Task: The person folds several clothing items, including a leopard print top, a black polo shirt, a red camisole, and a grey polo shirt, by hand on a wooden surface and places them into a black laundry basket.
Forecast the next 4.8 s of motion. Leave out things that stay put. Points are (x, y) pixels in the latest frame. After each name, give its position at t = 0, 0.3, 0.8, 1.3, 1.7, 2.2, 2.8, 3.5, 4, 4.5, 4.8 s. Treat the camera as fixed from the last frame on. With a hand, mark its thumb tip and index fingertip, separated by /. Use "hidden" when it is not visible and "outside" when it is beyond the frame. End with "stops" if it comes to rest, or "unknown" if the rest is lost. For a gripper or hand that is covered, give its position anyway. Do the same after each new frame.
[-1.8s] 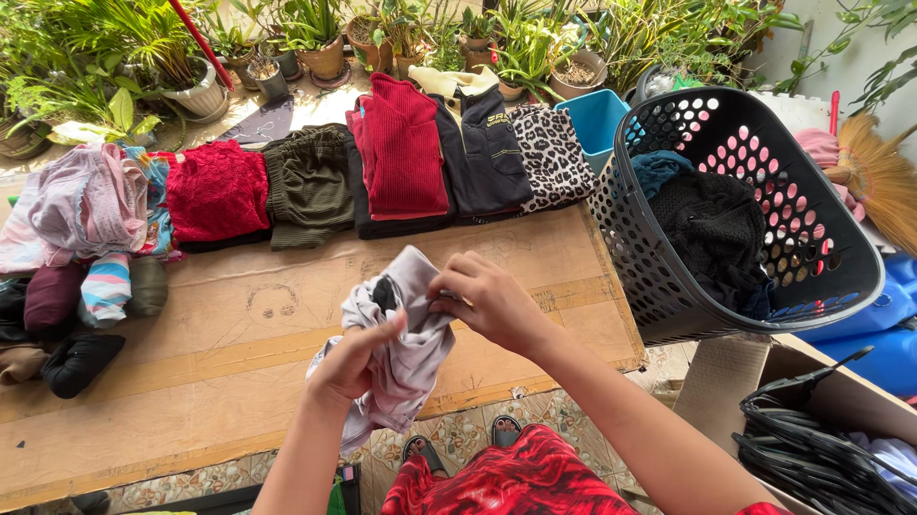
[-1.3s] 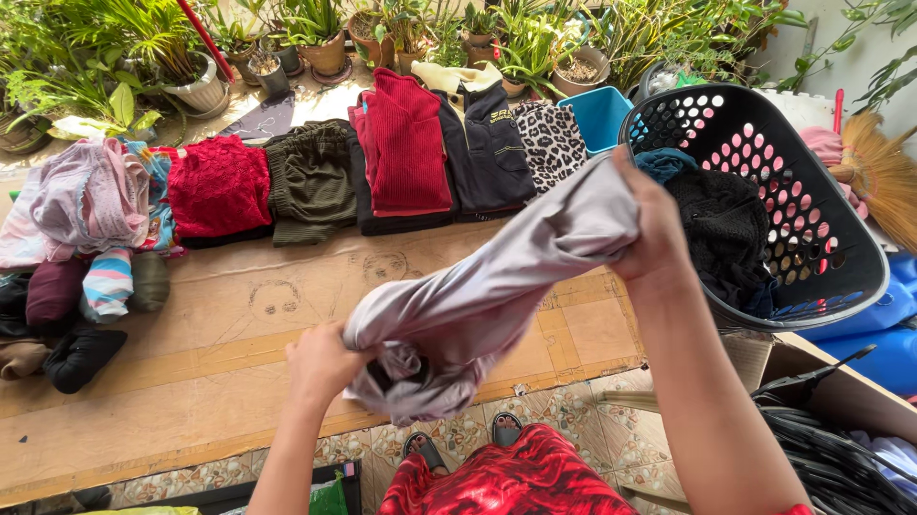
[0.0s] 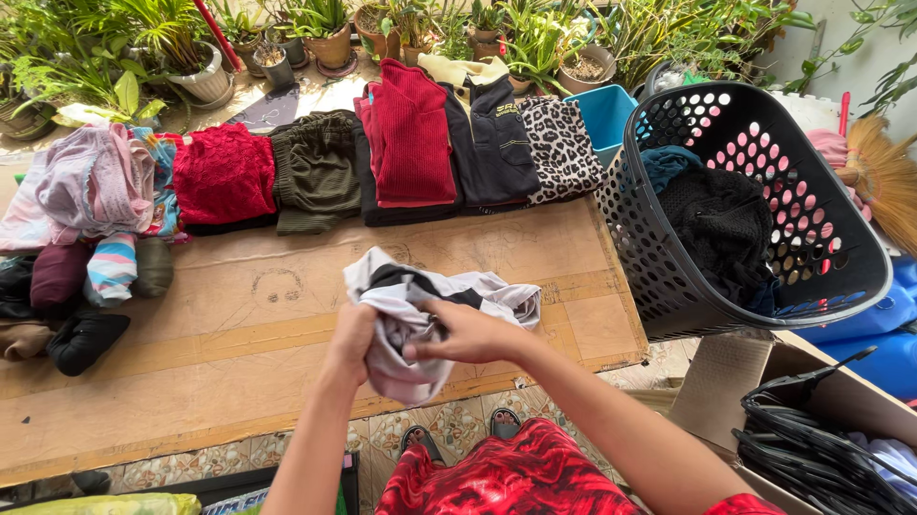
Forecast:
grey polo shirt with black stripe: (423, 318) (411, 306) (440, 320) (427, 337) (456, 288) (476, 306) (466, 311) (336, 182) (351, 198) (480, 259) (433, 324)
left hand: (379, 298)/(389, 289) (378, 317)/(363, 286) (353, 297)/(411, 268) (416, 306)/(419, 294) (286, 298)/(293, 291) (367, 332)/(350, 325) (386, 295)/(382, 275) (8, 14)/outside (413, 254)/(313, 247) (211, 315)/(216, 290) (297, 323)/(288, 303)
right hand: (415, 343)/(412, 307) (461, 238)/(442, 251) (479, 240)/(477, 257) (467, 267)/(454, 278) (625, 155)/(607, 180) (552, 263)/(557, 245) (370, 240)/(370, 238) (551, 135)/(531, 130) (342, 66)/(337, 19) (632, 135)/(624, 146) (561, 252)/(557, 263)

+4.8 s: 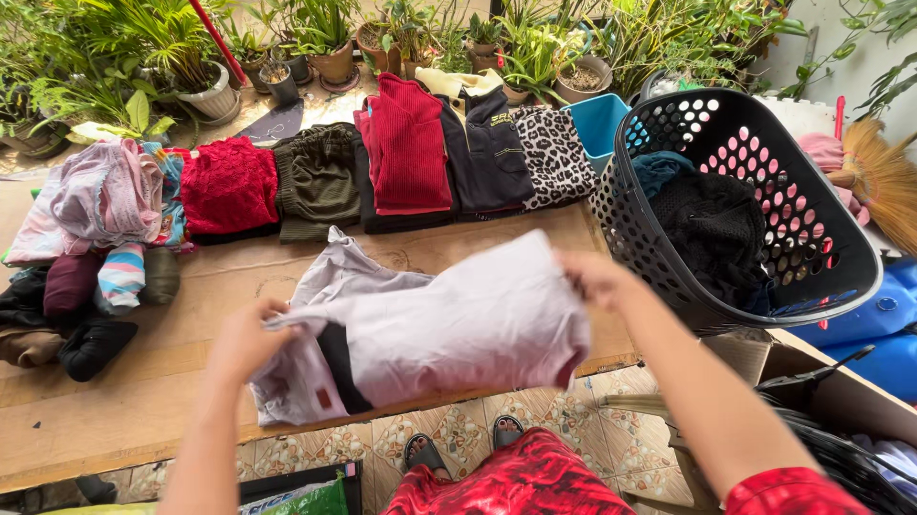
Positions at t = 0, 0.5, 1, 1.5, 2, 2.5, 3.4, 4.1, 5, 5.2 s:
grey polo shirt with black stripe: (430, 329) (431, 336) (431, 336) (435, 336) (421, 339) (436, 330) (415, 333) (423, 336) (403, 249) (390, 237)
left hand: (296, 329)/(287, 310) (313, 372)/(277, 374) (309, 366)/(290, 375) (299, 323)/(270, 317) (329, 347)/(319, 339) (309, 349)/(295, 343) (235, 354)/(218, 343) (322, 338)/(318, 323) (183, 254)/(181, 225) (156, 249)/(165, 218)
right hand: (555, 256)/(551, 268) (560, 291)/(560, 283) (562, 312)/(549, 315) (565, 291)/(553, 291) (452, 305)/(438, 300) (324, 343)/(334, 324) (328, 353)/(333, 346) (571, 289)/(579, 289) (639, 167)/(629, 159) (647, 142)/(642, 152)

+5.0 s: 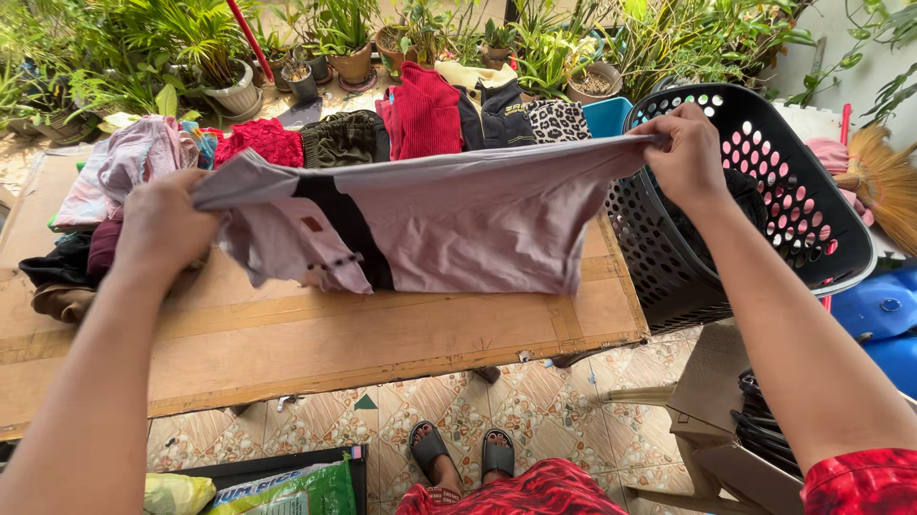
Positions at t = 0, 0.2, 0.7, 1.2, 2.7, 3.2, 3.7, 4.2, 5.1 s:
grey polo shirt with black stripe: (423, 215) (413, 199) (401, 199) (401, 217) (442, 309) (442, 310) (441, 310) (437, 308) (426, 280)
left hand: (223, 210)/(223, 184) (205, 199)/(212, 173) (98, 151)/(99, 132) (140, 174)/(162, 182) (284, 315)/(284, 299) (293, 378)/(290, 384) (313, 382)/(271, 383) (254, 369)/(265, 362) (246, 293)/(247, 297)
right hand: (643, 145)/(634, 137) (650, 119)/(646, 129) (700, 65)/(686, 77) (681, 101)/(664, 111) (587, 276)/(592, 275) (587, 300)/(596, 308) (595, 312)/(611, 334) (604, 311)/(615, 325) (628, 267)/(608, 268)

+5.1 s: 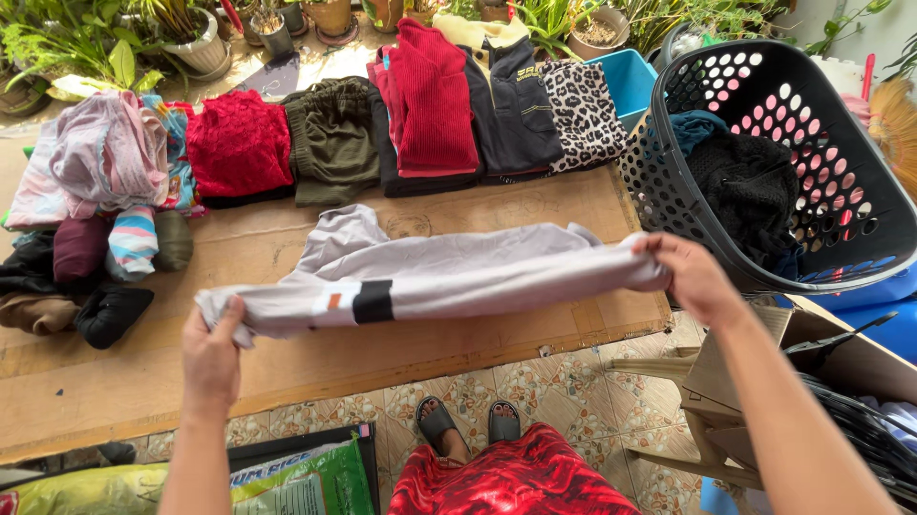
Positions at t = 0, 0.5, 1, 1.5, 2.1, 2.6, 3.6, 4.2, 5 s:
grey polo shirt with black stripe: (437, 275) (404, 178) (419, 285) (419, 287) (430, 299) (437, 295) (407, 299) (435, 309) (427, 269)
left hand: (237, 297)/(238, 301) (137, 102)/(139, 103) (261, 332)/(256, 325) (255, 351)/(252, 345) (278, 368)/(256, 348) (289, 329)/(327, 331) (288, 334)/(251, 334) (292, 266)/(267, 257) (245, 243)/(255, 241)
right hand: (656, 253)/(635, 254) (653, 134)/(642, 110) (580, 311)/(578, 298) (604, 305)/(598, 301) (539, 298)/(541, 283) (332, 304)/(334, 288) (559, 299)/(563, 273) (575, 204)/(579, 210) (584, 212)/(591, 206)

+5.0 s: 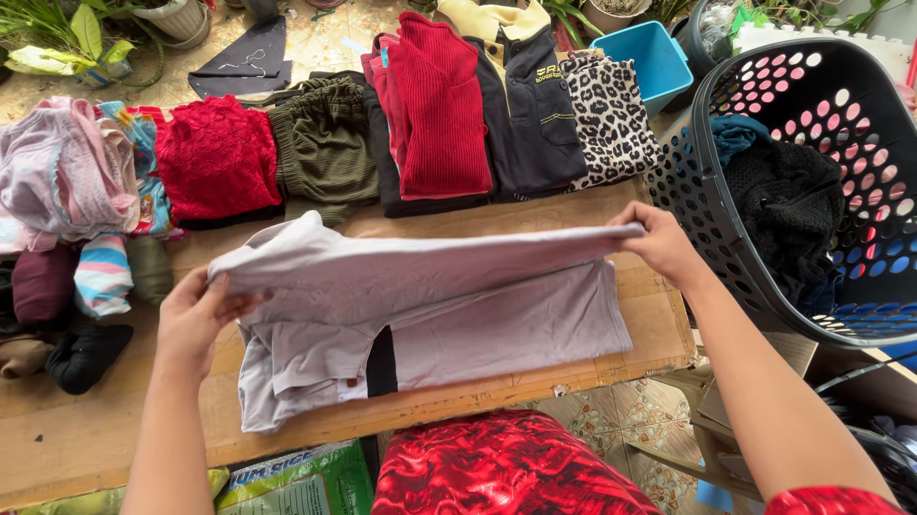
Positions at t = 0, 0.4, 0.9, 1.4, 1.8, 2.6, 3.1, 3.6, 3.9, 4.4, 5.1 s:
grey polo shirt with black stripe: (430, 308) (429, 337) (435, 339) (423, 339) (424, 334) (439, 335) (425, 343) (429, 341) (428, 334) stops
left hand: (224, 278)/(235, 272) (281, 382)/(268, 369) (282, 380)/(267, 374) (269, 388)/(263, 380) (271, 383)/(266, 382) (270, 361)/(262, 364) (350, 334)/(316, 306) stops
right hand: (608, 243)/(616, 237) (583, 361)/(596, 338) (367, 359)/(358, 343) (273, 335)/(273, 334) (268, 316)/(275, 325) (333, 328)/(341, 313) (475, 315)/(480, 278) (603, 275)/(614, 276) (614, 273)/(618, 271) (578, 297)/(590, 279) (605, 264)/(604, 269)

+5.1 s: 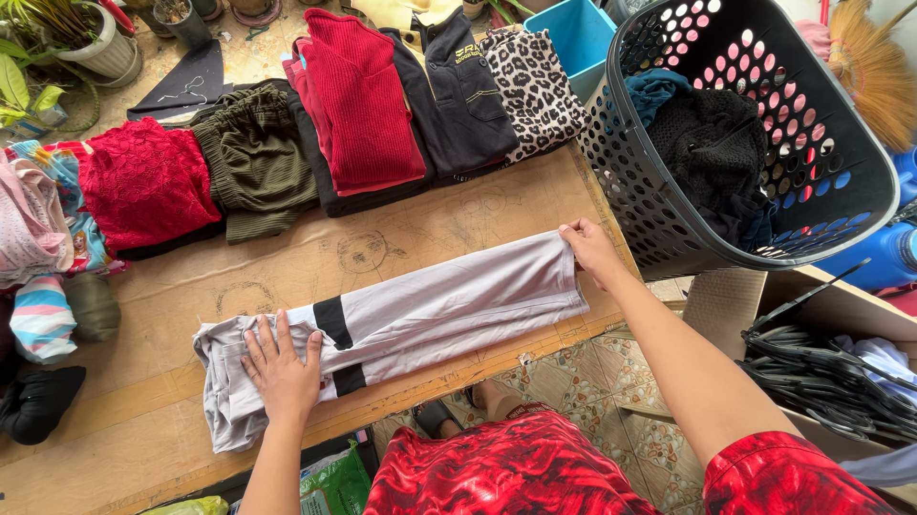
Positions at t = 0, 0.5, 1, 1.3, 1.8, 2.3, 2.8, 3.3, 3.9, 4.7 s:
grey polo shirt with black stripe: (394, 323) (394, 323) (391, 322) (396, 323) (424, 297) (377, 316) (372, 315) (344, 315) (209, 290) (278, 328)
left hand: (318, 334)/(279, 311) (318, 334)/(279, 311) (313, 332)/(274, 311) (427, 343)/(401, 302) (460, 277)/(459, 255) (305, 328)/(290, 317) (306, 356)/(280, 326) (344, 314)/(289, 271) (138, 283)/(111, 278) (303, 415)/(294, 420)
right hand: (562, 229)/(561, 234) (568, 225)/(568, 232) (552, 238)/(560, 248) (546, 247)/(553, 240) (532, 216)/(547, 200) (344, 360)/(343, 342) (443, 286)/(455, 274) (398, 273)/(375, 259) (244, 196)/(208, 182) (375, 348)/(380, 331)

